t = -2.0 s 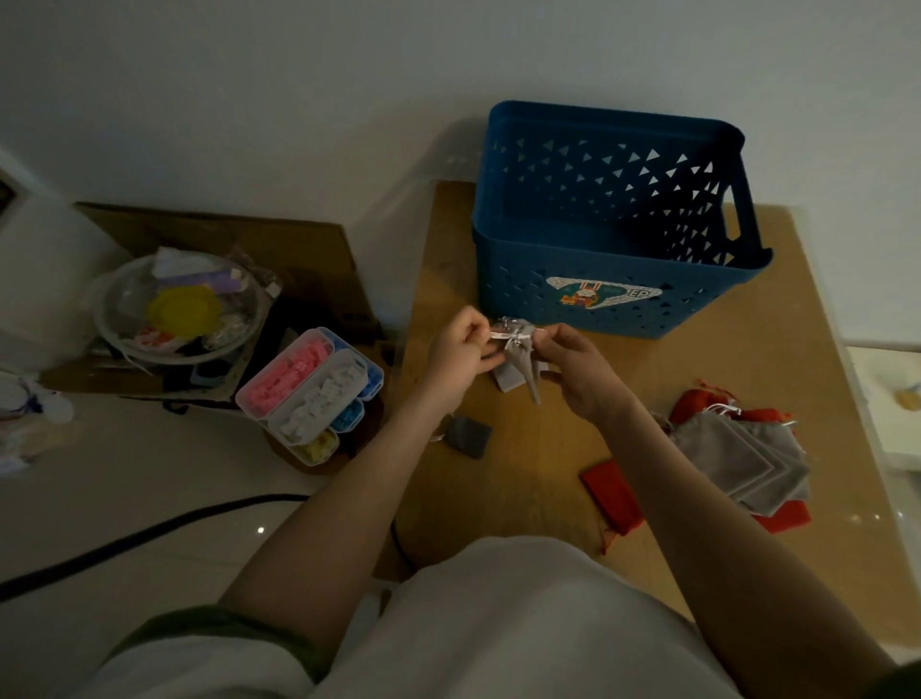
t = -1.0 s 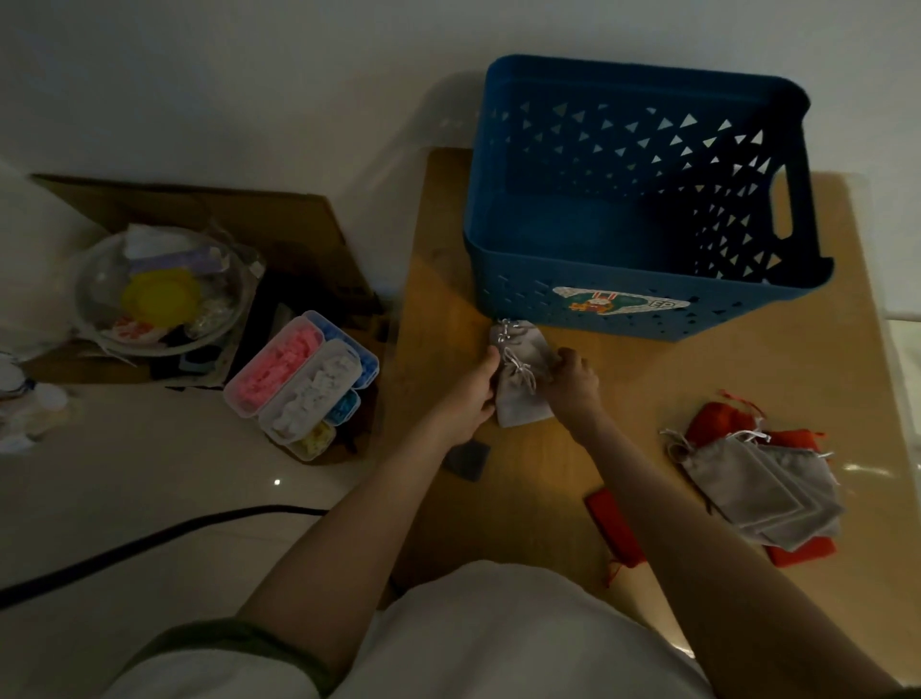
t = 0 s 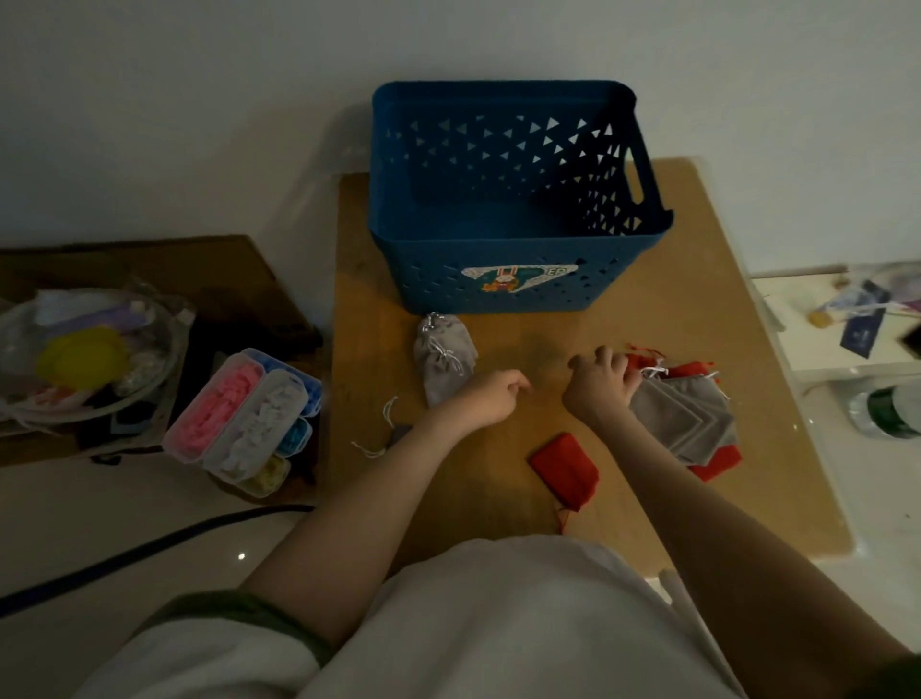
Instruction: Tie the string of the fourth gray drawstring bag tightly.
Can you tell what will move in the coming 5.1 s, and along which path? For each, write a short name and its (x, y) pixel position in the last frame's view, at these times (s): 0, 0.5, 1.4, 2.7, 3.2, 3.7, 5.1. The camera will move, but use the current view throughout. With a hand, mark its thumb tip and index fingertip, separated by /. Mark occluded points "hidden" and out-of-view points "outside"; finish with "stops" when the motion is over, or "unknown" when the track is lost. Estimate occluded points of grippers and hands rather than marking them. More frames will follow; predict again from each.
gray drawstring bag: (663, 414) (596, 421) (474, 371) (448, 347) (444, 356) (445, 369) (442, 380)
left hand: (515, 379)/(529, 385) (507, 388)/(517, 388) (422, 335)/(436, 347) (419, 316)/(424, 308) (409, 323)/(426, 324) (450, 344)/(456, 351) (422, 333)/(434, 357)
right hand: (580, 381)/(575, 358) (564, 393)/(581, 384) (484, 344)/(482, 361) (468, 292)/(450, 300) (470, 316)/(455, 310) (421, 327)/(410, 317) (446, 330)/(444, 334)

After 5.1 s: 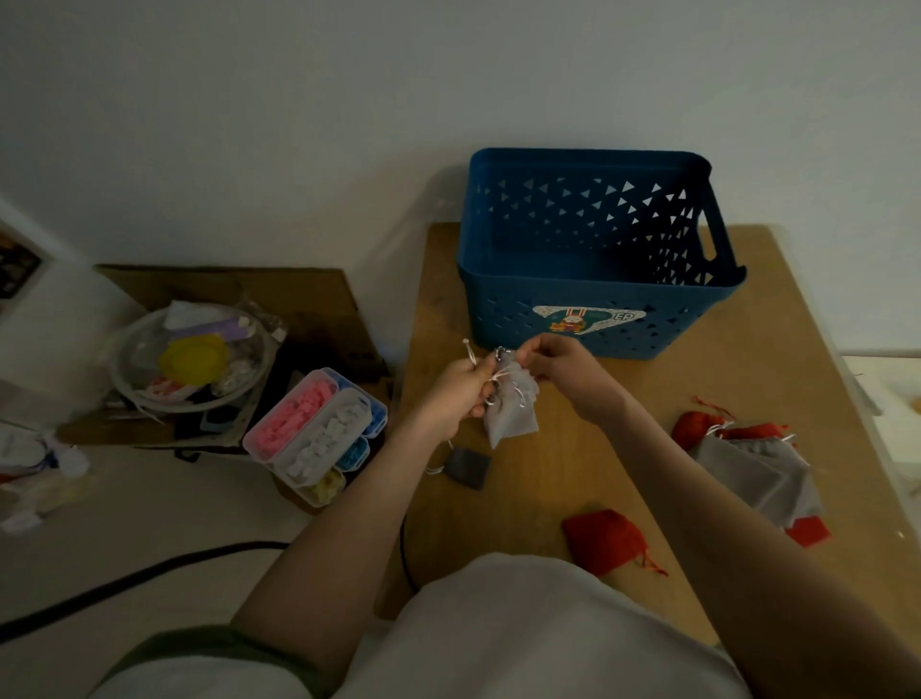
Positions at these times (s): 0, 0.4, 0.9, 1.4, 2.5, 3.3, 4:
gray drawstring bag: (508, 399) (519, 396) (519, 421) (525, 427) (520, 424) (503, 411) (510, 403)
left hand: (493, 356)/(502, 378) (504, 358)/(517, 367) (486, 343)/(504, 354) (496, 369)/(505, 368) (494, 361)/(500, 361) (500, 354)/(505, 360) (470, 356)/(477, 374)
right hand: (516, 355)/(514, 359) (513, 337)/(510, 333) (499, 379)/(492, 380) (499, 379)/(491, 383) (485, 380)/(483, 378) (508, 361)/(488, 371) (551, 364)/(563, 351)

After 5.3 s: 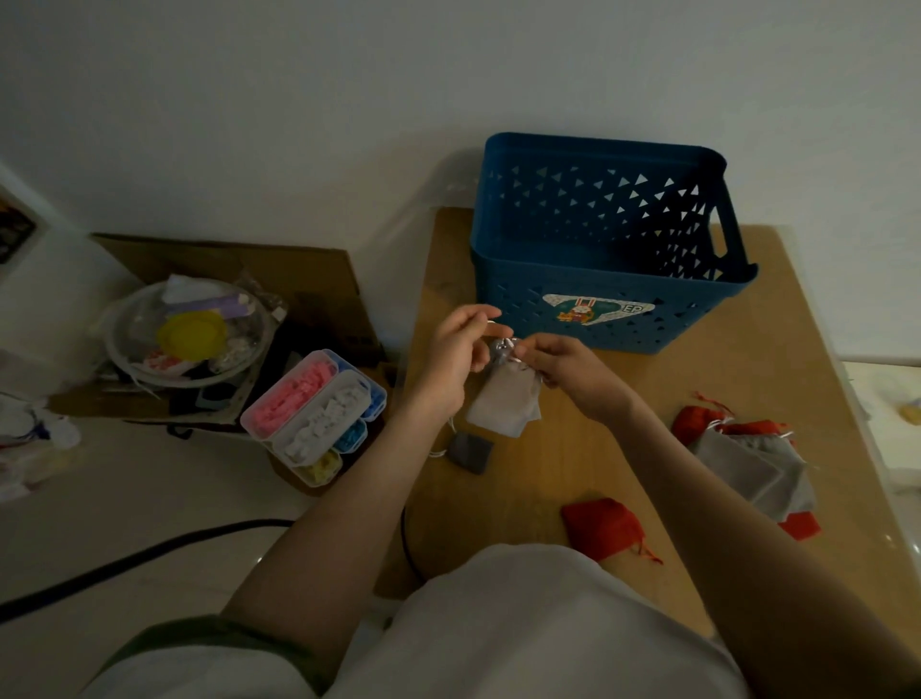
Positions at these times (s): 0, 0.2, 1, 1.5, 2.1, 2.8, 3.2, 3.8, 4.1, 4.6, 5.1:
gray drawstring bag: (504, 398) (499, 384) (505, 383) (507, 388) (496, 378) (514, 396) (518, 392) (514, 377) (513, 378) (515, 376) (515, 370)
left hand: (484, 317)/(501, 315) (463, 322)/(480, 314) (500, 325)/(506, 332) (518, 329)/(518, 345) (496, 322)/(508, 327) (508, 333)/(510, 333) (503, 321)/(509, 326) (515, 324)/(524, 341) (506, 325)/(516, 344) (507, 331)/(518, 340) (509, 311)/(519, 315)
right hand: (517, 349)/(510, 359) (519, 353)/(505, 358) (511, 333)/(498, 334) (513, 335)/(502, 331) (504, 339)/(502, 355) (523, 334)/(516, 350) (516, 341)/(508, 342) (521, 341)/(514, 331) (515, 341)/(515, 335) (512, 337)/(518, 327) (506, 330)/(509, 342)

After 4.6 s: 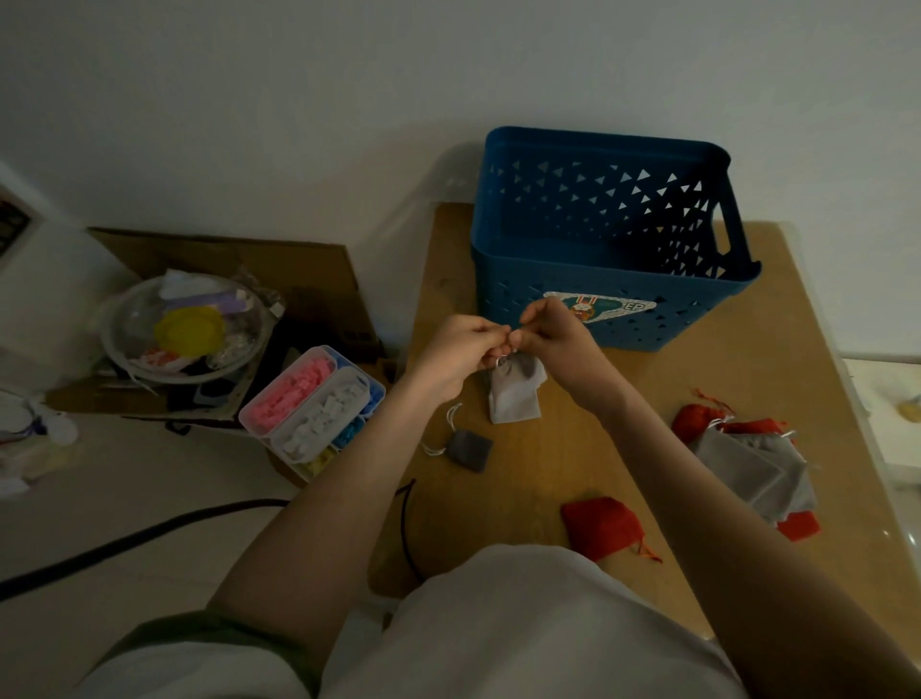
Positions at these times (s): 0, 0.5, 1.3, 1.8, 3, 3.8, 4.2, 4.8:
gray drawstring bag: (515, 375) (515, 368) (530, 394) (518, 401) (530, 385) (521, 378) (515, 375) (514, 388)
left hand: (508, 329)/(519, 339) (510, 308)/(520, 313) (496, 325)/(504, 327) (496, 343)/(497, 342) (527, 350)/(525, 327) (519, 382)/(517, 387) (497, 374)/(501, 380) (488, 360)/(485, 370)
right hand: (512, 335)/(518, 325) (507, 328)/(509, 341) (501, 337)/(494, 348) (498, 345)/(494, 353) (524, 353)/(518, 355) (521, 386)/(521, 384) (521, 373)/(519, 375) (521, 410)/(519, 395)

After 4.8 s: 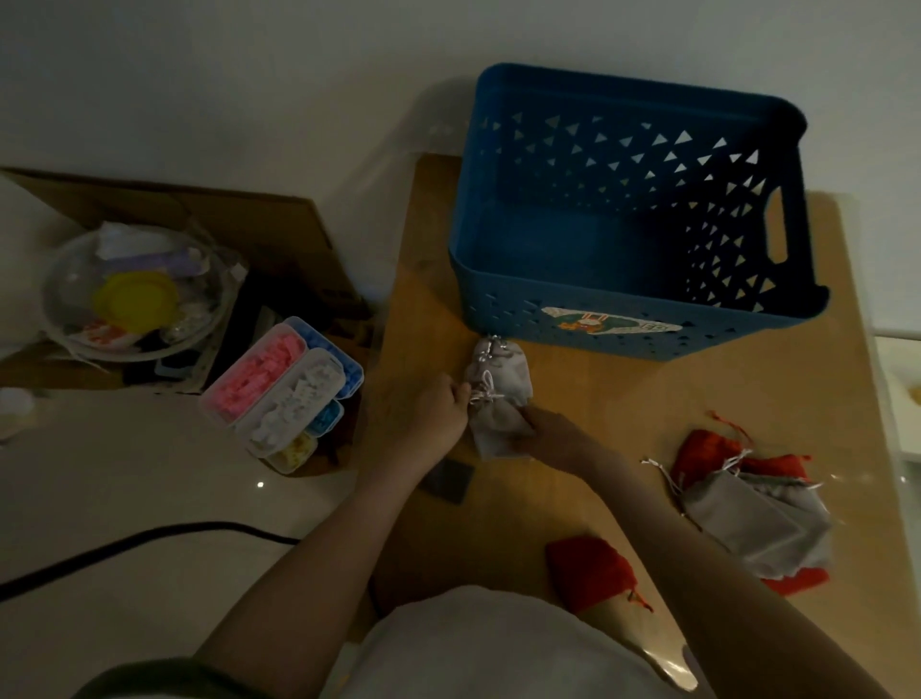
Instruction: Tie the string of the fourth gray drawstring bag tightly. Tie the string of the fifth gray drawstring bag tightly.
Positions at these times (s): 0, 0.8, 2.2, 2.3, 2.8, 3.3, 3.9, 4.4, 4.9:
gray drawstring bag: (499, 425) (501, 457) stops
gray drawstring bag: (743, 516) (744, 523) (607, 469) (606, 457) (570, 435) (534, 472) (548, 455) (565, 479) (530, 484)
gray drawstring bag: hidden hidden (631, 509) (596, 509) stops
gray drawstring bag: hidden (796, 626) outside stops
left hand: (471, 380)/(468, 388) (611, 429)/(611, 416) (595, 389)/(591, 411) (582, 392)/(597, 406) (529, 377)/(544, 405) (536, 422)/(544, 422) (555, 390)/(547, 408) (530, 376)/(542, 403) (521, 370)/(532, 392)
right hand: (508, 437)/(506, 412) (727, 479)/(753, 460) (626, 400)/(618, 403) (654, 396)/(637, 406) (655, 378)/(640, 403) (524, 378)/(518, 405) (518, 381)/(509, 406) (526, 391)/(522, 388) (515, 405)/(517, 383)

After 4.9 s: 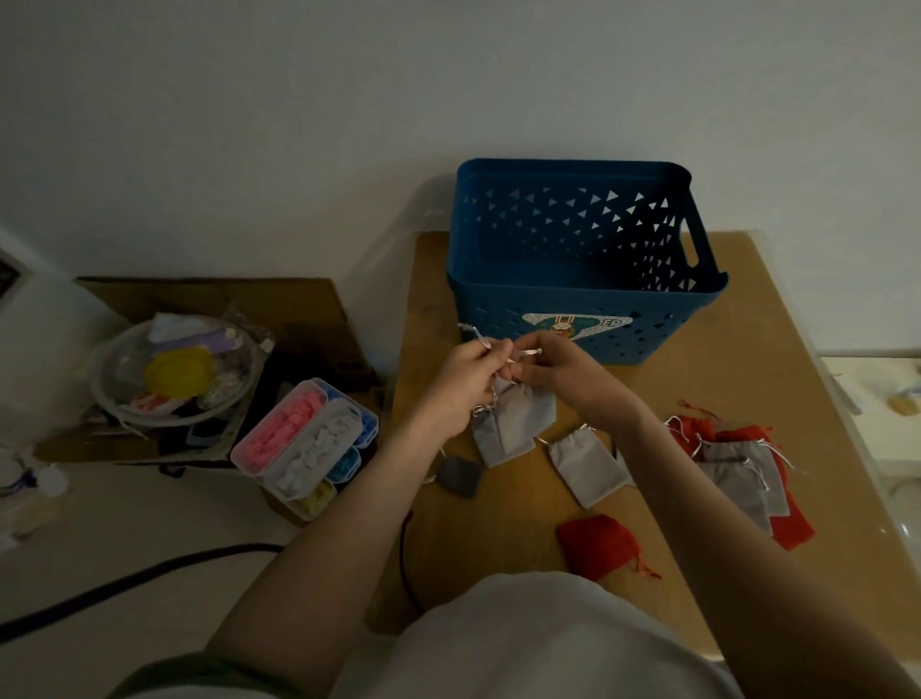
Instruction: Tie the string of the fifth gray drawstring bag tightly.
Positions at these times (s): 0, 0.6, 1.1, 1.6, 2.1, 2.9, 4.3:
gray drawstring bag: (522, 415) (533, 414) (515, 412) (524, 394) (510, 379) (481, 424) (502, 372)
left hand: (507, 342)/(517, 356) (508, 368)/(505, 368) (512, 348)/(507, 347) (507, 336)/(503, 345) (475, 345)/(481, 359) (480, 346)/(480, 348) (468, 321)/(483, 325)
right hand: (505, 366)/(506, 355) (518, 370)/(511, 355) (514, 362)/(492, 361) (522, 331)/(512, 349) (568, 346)/(560, 361) (493, 387)/(486, 396) (542, 342)/(527, 351)

